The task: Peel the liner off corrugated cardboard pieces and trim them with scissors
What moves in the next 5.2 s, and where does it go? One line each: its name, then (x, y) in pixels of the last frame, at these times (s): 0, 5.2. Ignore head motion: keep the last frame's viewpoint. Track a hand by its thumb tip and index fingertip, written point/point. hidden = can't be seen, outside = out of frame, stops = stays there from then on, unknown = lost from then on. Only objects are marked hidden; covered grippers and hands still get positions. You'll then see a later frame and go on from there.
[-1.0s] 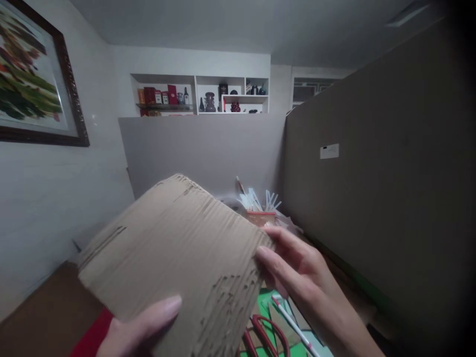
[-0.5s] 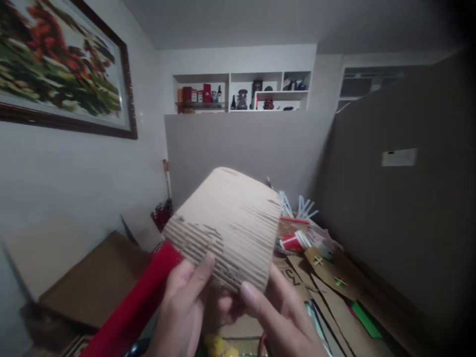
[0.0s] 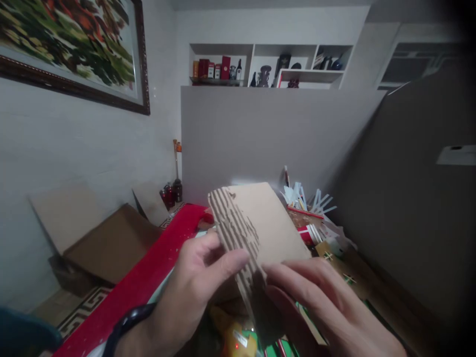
partly peeled corrugated cardboard piece: (257, 243) (221, 248)
left hand: (249, 247)/(256, 231) (219, 237)/(221, 259)

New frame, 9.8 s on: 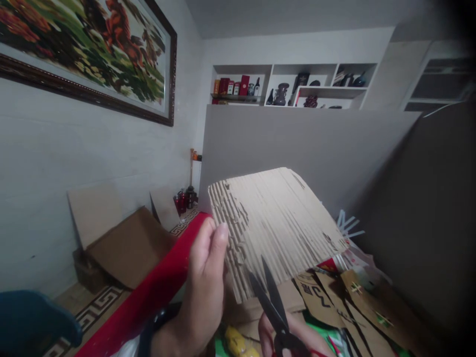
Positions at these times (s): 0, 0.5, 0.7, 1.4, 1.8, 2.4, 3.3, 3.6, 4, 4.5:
partly peeled corrugated cardboard piece: (271, 228) (286, 241) (254, 233) (278, 245) (278, 257) (287, 244) (271, 250) (271, 251) (265, 242) (260, 251)
red-handled scissors: hidden hidden hidden (330, 318) (348, 312) (406, 305) (372, 320) (347, 322) (327, 316) (337, 300)
left hand: (224, 225)/(225, 223) (245, 236)/(249, 240) (241, 232)/(244, 230) (276, 277)/(271, 275) (286, 285)/(280, 311) (274, 270)/(270, 281) (275, 271)/(268, 295) (279, 277)/(269, 301) (282, 279)/(271, 264) (299, 287)/(276, 250)

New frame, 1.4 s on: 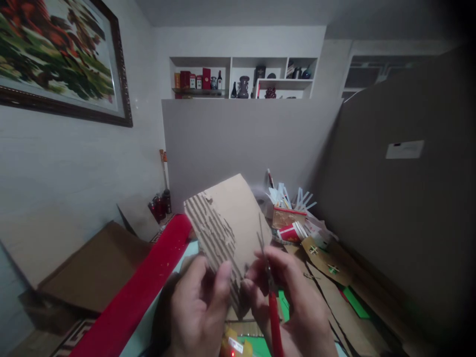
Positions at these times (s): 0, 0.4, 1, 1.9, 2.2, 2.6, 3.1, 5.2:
partly peeled corrugated cardboard piece: (229, 230) (229, 241) (234, 227) (220, 236) (221, 236) (217, 230) (213, 239) (103, 321)
red-handled scissors: (271, 283) (286, 273) (323, 254) (299, 274) (281, 282) (271, 282) (281, 266) hidden
left hand: (226, 260)/(225, 259) (234, 264)/(231, 290) (219, 254)/(219, 265) (222, 254)/(219, 279) (228, 260)/(221, 284) (233, 260)/(227, 249) (246, 263)/(232, 234) (154, 205)/(143, 248)
right hand: (252, 279)/(255, 256) (264, 268)/(263, 253) (285, 250)/(292, 243) (263, 271)/(267, 251) (256, 275)/(263, 251) (268, 277)/(269, 247) (270, 268)/(270, 244) unknown

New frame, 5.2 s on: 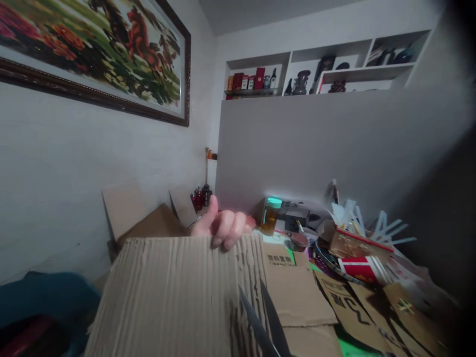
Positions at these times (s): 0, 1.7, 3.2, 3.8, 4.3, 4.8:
partly peeled corrugated cardboard piece: (182, 302) (179, 329) (257, 341) (266, 344) (273, 346) (205, 332)
red-handled scissors: hidden (397, 319) outside stops
left hand: (219, 201)/(216, 243) (230, 209)/(217, 253) (240, 241)/(243, 336) unknown

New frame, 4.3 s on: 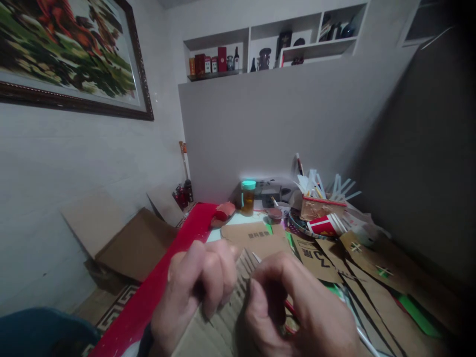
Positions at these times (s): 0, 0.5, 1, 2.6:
partly peeled corrugated cardboard piece: (219, 322) (147, 332) (137, 331) (253, 237)
left hand: (204, 235)/(205, 335) (211, 220)/(187, 277) (224, 214)/(202, 269) unknown
right hand: (265, 278)/(260, 298) (292, 257)/(288, 254) (259, 284)/(246, 280) (348, 223)/(334, 228)

